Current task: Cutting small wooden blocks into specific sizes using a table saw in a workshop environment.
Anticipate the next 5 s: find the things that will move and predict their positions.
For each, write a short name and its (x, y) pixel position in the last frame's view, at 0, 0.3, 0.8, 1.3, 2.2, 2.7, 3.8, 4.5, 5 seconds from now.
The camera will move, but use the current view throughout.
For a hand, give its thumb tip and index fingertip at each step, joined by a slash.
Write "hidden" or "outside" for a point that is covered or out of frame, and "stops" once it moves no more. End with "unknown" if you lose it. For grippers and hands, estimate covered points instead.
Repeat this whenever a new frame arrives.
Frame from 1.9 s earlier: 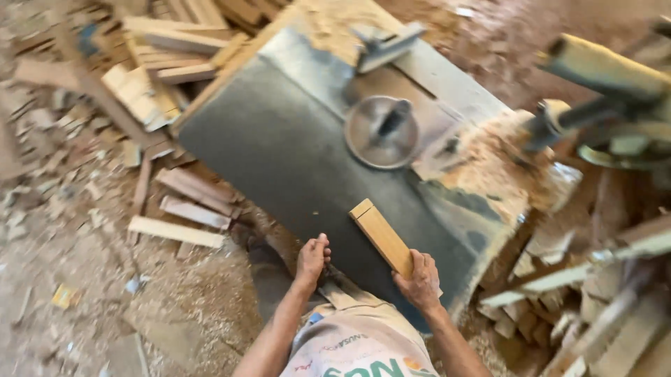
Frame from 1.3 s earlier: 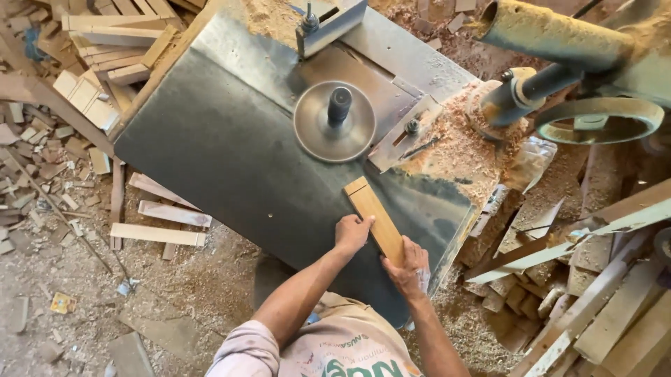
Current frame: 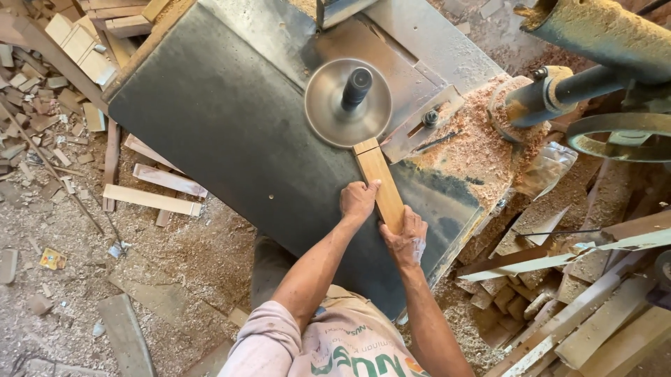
rectangular wooden block with notched ends: (381, 186) (380, 184) (379, 183) (393, 229) (385, 198) (381, 192) (392, 222) (445, 276) (386, 219)
left hand: (376, 180)/(367, 200) (375, 178)/(366, 197) (376, 180)/(367, 198) (408, 232)/(384, 229) (383, 201)/(371, 213) (380, 194)/(369, 208) (385, 235)/(374, 232) (437, 278)/(438, 263) (385, 224)/(369, 229)
right hand: (380, 225)/(405, 205) (379, 223)/(404, 204) (381, 227)/(405, 208) (386, 276)/(414, 249) (384, 242)/(410, 224) (380, 236)/(406, 218) (391, 266)/(414, 246) (480, 309)/(457, 273) (384, 257)/(408, 236)

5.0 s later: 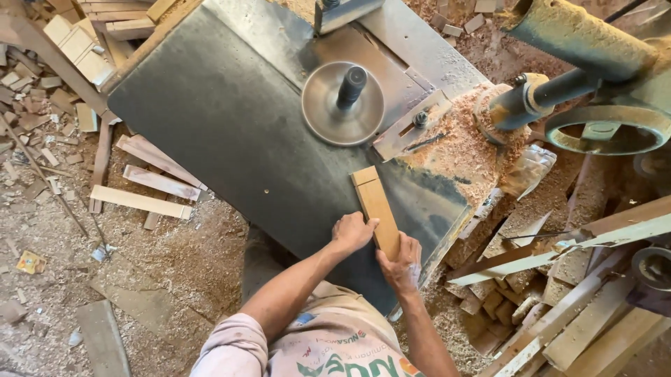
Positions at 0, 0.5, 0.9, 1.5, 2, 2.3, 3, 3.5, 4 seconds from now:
rectangular wooden block with notched ends: (379, 214) (375, 192) (371, 185) (369, 179) (368, 176) (373, 193) (387, 228) (376, 194) (371, 187)
left hand: (378, 218)/(362, 224) (376, 199)/(367, 209) (373, 193)/(364, 205) (369, 187)/(361, 199) (367, 183)/(359, 194) (375, 204)/(364, 210) (393, 225)/(380, 238) (374, 201)/(362, 214) (371, 195)/(361, 208)
right hand: (377, 251)/(399, 231) (373, 229)/(396, 208) (371, 224)/(393, 203) (369, 218)/(391, 197) (367, 215)/(389, 194) (372, 234)/(393, 216) (386, 259)/(400, 246) (372, 236)/(396, 216) (370, 228)/(392, 209)

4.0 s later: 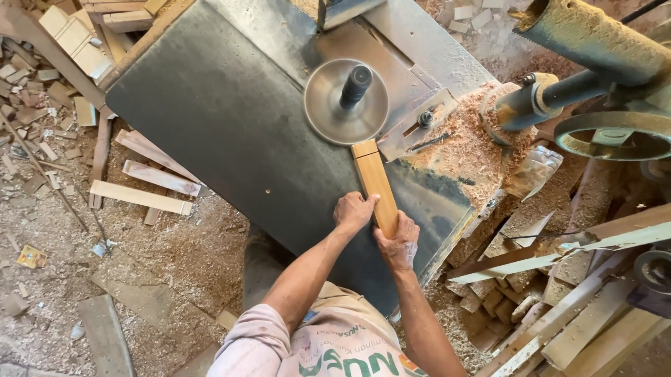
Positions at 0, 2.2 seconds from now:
rectangular wooden block with notched ends: (376, 187) (266, 278)
left hand: (376, 196)/(366, 209) (261, 293)/(258, 267)

